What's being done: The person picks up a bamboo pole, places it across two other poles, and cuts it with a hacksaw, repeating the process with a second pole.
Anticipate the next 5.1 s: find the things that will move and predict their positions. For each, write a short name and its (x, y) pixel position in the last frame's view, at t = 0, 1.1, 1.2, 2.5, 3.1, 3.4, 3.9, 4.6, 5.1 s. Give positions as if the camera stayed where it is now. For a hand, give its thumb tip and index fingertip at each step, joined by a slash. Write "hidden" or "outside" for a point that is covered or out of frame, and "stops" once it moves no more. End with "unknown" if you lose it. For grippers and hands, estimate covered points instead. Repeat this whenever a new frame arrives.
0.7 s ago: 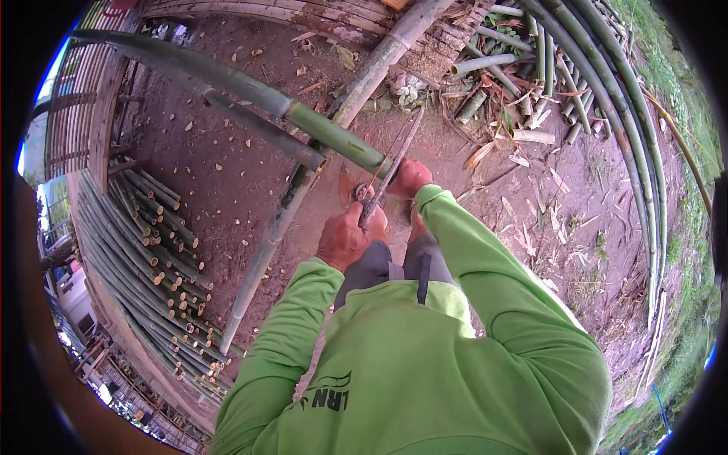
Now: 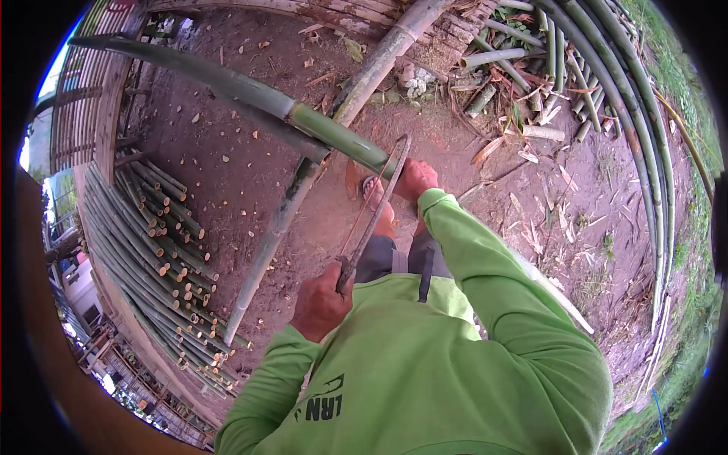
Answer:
hacksaw with orange blade: (377, 213) (401, 164) (402, 160) (404, 156) (377, 211) (398, 162) (377, 211) (372, 208) (381, 184)
long green bamboo pole: (259, 96) (262, 88) (264, 89) (262, 91) (260, 97) (262, 93) (273, 87) (283, 69) (227, 88)
left hand: (352, 280)/(340, 278) (364, 217)/(358, 213) (373, 212)/(366, 209) (381, 203)/(373, 198) (358, 268)/(348, 265) (378, 225)/(369, 220) (354, 272)/(345, 259) (346, 261)/(341, 254) (357, 239)/(350, 230)
right hand: (394, 182)/(404, 167) (395, 191)/(396, 173) (396, 189)/(405, 168) (401, 187)/(407, 171) (397, 182)/(406, 171) (404, 181)/(410, 165) (405, 177)/(414, 161) (417, 162)/(427, 143) (433, 145)/(445, 126)

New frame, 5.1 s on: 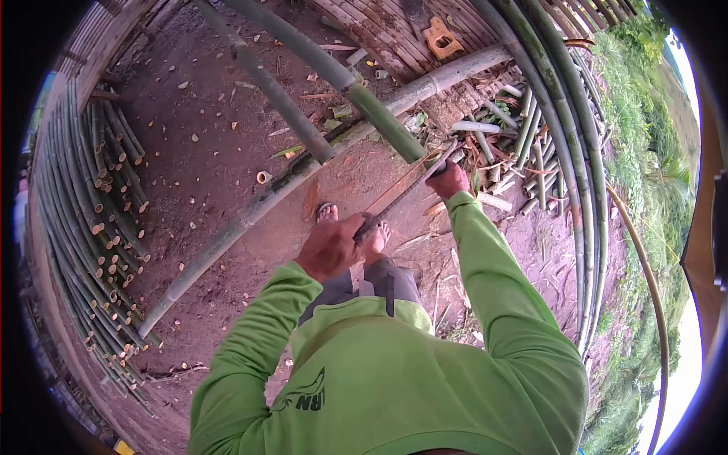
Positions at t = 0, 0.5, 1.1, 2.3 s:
hacksaw with orange blade: (405, 191) (243, 209) (221, 239) (188, 266)
green bamboo pole section: (439, 166) (419, 242) (386, 173) (375, 149)
left hand: (368, 234)/(362, 225) (246, 290)/(248, 298) (226, 302)/(235, 312) (204, 319)/(218, 335)
right hand: (427, 180)/(438, 168) (384, 211)/(399, 187) (348, 124)/(373, 99) (409, 214)/(419, 194)

